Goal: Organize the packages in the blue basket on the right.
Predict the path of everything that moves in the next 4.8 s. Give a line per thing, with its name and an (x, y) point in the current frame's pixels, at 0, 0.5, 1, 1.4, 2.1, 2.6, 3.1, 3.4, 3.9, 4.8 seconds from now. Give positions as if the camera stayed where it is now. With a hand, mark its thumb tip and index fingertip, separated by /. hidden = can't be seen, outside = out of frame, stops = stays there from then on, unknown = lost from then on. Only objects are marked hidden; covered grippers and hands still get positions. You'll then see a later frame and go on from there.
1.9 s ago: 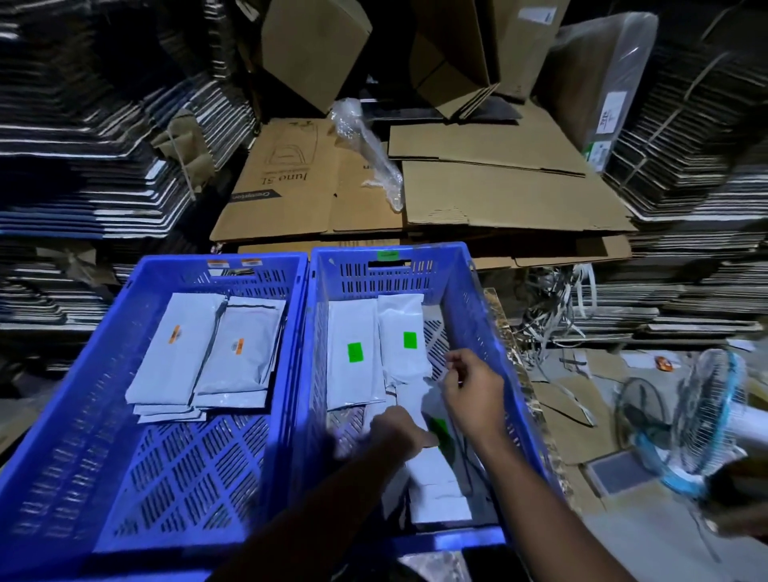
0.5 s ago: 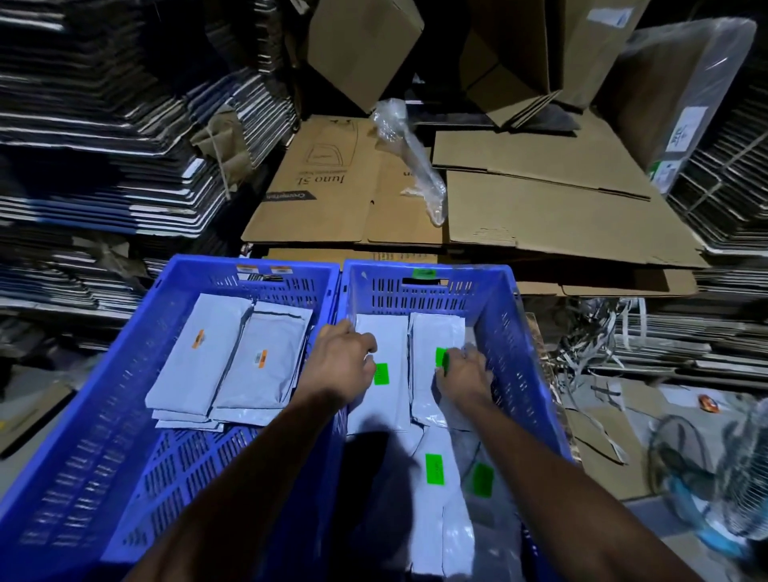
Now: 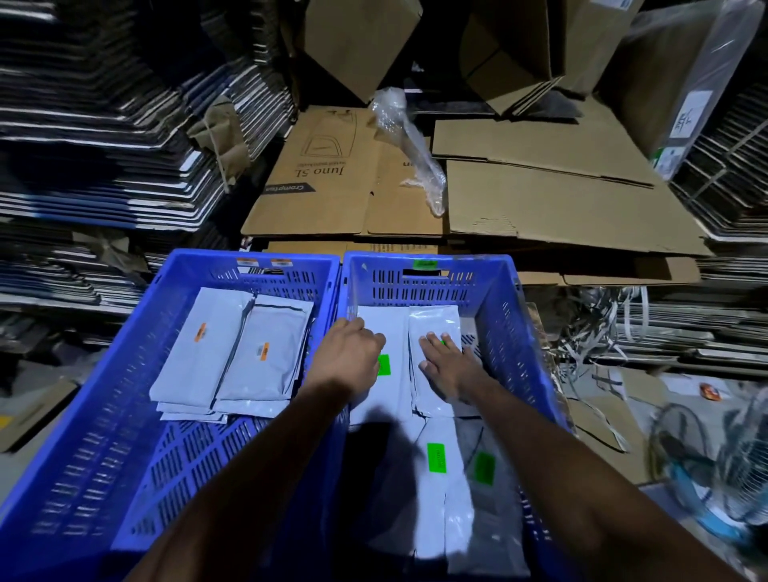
white package with green sticker: (434, 478) (434, 480) (440, 470) (425, 409) (451, 437) (439, 402) (442, 353) (443, 358) (436, 353) (443, 354)
left hand: (373, 359)/(370, 354) (441, 478)/(421, 451) (436, 463)/(419, 462) (429, 400)/(405, 389) (462, 466)/(453, 411) (426, 372)/(429, 387) (384, 351)/(385, 325) (369, 350)/(366, 349) (374, 354)/(366, 353) (405, 470)/(393, 445)
right hand: (427, 360)/(426, 335) (477, 383)/(477, 366) (491, 383)/(480, 382) (427, 428)/(435, 418) (462, 387)/(453, 388) (458, 396)/(461, 407) (463, 334)/(468, 343) (430, 341)/(446, 319) (403, 364)/(424, 330) (447, 398)/(461, 359)

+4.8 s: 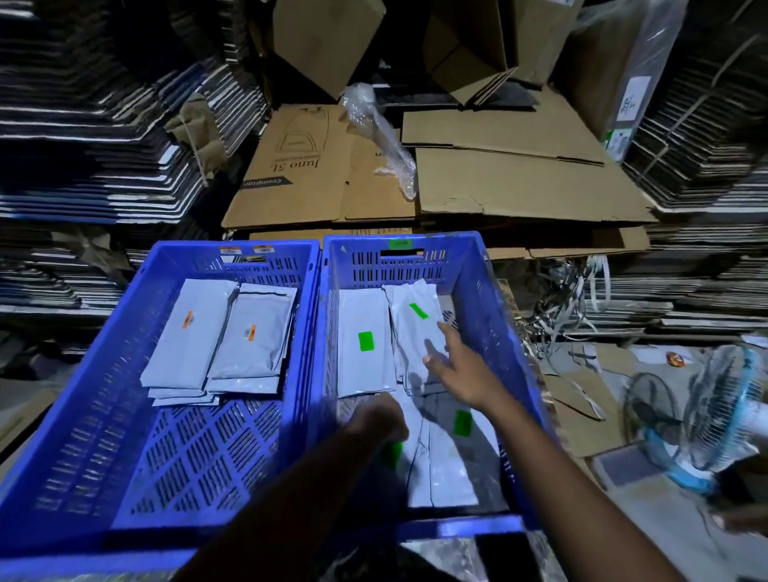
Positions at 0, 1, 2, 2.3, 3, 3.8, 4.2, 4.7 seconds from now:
white package with green sticker: (394, 454) (411, 381) (363, 336) (366, 336) (366, 340) (362, 327) stops
white package with green sticker: (463, 446) (463, 446) (463, 446) hidden hidden (466, 446) (468, 444) (425, 389)
left hand: (391, 430)/(380, 411) (392, 334)/(387, 332) (341, 318)/(350, 302) (346, 319)/(350, 308) (348, 329)/(351, 315) (448, 444)/(440, 447) (452, 432)/(445, 436) (412, 388)/(400, 368)
right hand: (425, 358)/(436, 324) (428, 364)/(436, 377) (356, 320)/(360, 305) (344, 324)/(349, 300) (344, 331)/(349, 304) (478, 382)/(465, 380) (506, 366)/(496, 354) (442, 362)/(444, 371)

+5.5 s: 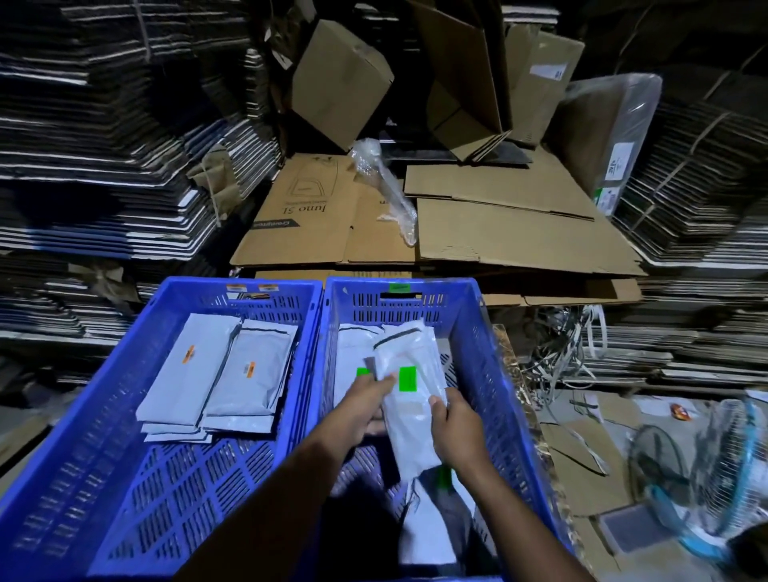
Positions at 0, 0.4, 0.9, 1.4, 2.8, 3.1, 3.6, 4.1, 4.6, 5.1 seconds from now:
white package with green sticker: (412, 400) (418, 361) (414, 358) (422, 367) stops
white package with green sticker: (434, 518) (434, 518) (434, 518) (434, 518) (409, 422) (410, 408) (398, 407) (325, 354) (312, 355) (343, 353)
small packet with green sticker: hidden hidden hidden hidden (405, 354) (401, 356) (397, 358) (393, 359) (442, 346) hidden
left hand: (396, 374)/(397, 382) (403, 387)/(385, 359) (371, 370)/(366, 348) (376, 366)/(362, 351) (396, 421)/(400, 423) (395, 392)/(407, 390) (376, 370)/(379, 374) (312, 327)/(306, 333) (303, 325)/(305, 328) (327, 323)/(327, 329)
right hand: (435, 396)/(438, 407) (433, 358)/(449, 360) (396, 356)/(397, 331) (395, 360)/(400, 335) (453, 388)/(473, 369) (422, 387)/(439, 364) (419, 406)/(431, 401) (389, 385)/(414, 387) (432, 360)/(454, 349) (400, 344)/(410, 334)

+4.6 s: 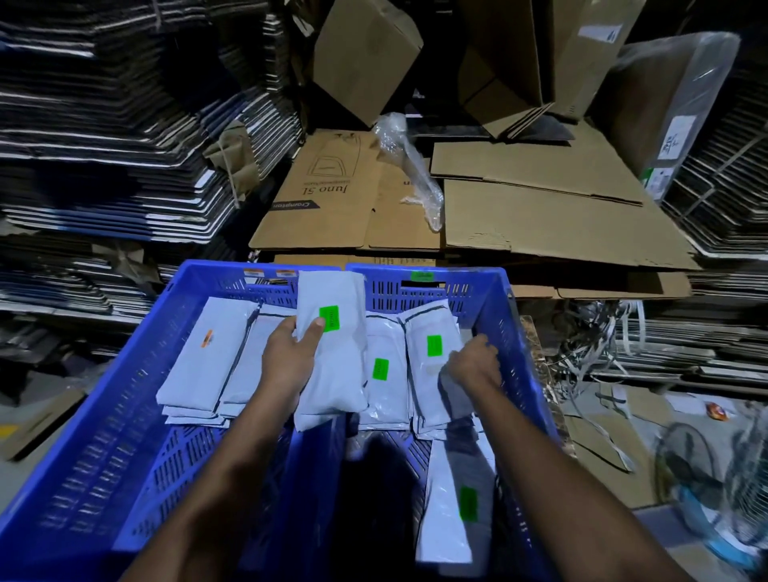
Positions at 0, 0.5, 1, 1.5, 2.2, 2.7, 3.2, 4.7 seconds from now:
white package with green sticker: (330, 346) (361, 344) (392, 361) (378, 361) stops
white package with green sticker: (458, 502) (458, 502) (458, 502) (458, 502) (458, 502) (458, 502) (485, 516) (435, 388)
left hand: (319, 317)/(321, 321) (345, 316)/(345, 321) (343, 328)/(342, 309) (345, 343)/(353, 323) (357, 355)/(365, 345) (431, 455)/(413, 447) (464, 498)/(466, 504) (395, 366)/(378, 364)
right hand: (454, 356)/(479, 344) (421, 339)/(432, 327) (406, 353)/(415, 337) (372, 358)/(385, 332) (366, 362)/(376, 335) (481, 427)/(474, 395) (504, 426)/(492, 405) (451, 388)/(452, 352)

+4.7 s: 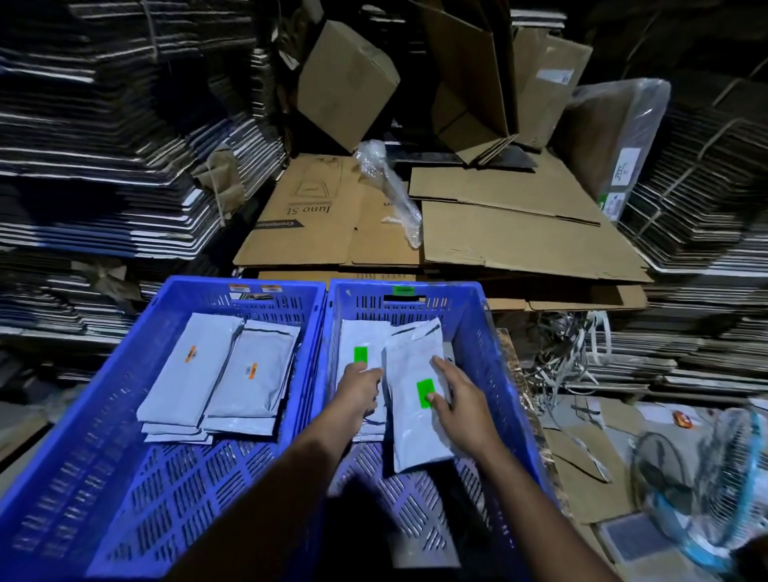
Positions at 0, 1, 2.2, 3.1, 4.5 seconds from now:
white package with green sticker: (418, 394) (416, 371) stops
left hand: (379, 375)/(362, 375) (382, 373)/(376, 350) (359, 376)/(362, 346) (328, 397)/(357, 363) (304, 406)/(322, 374)
right hand: (432, 393)/(433, 359) (398, 370)/(403, 343) (429, 392)/(438, 355) (411, 382)/(421, 352) (389, 423)/(410, 364)

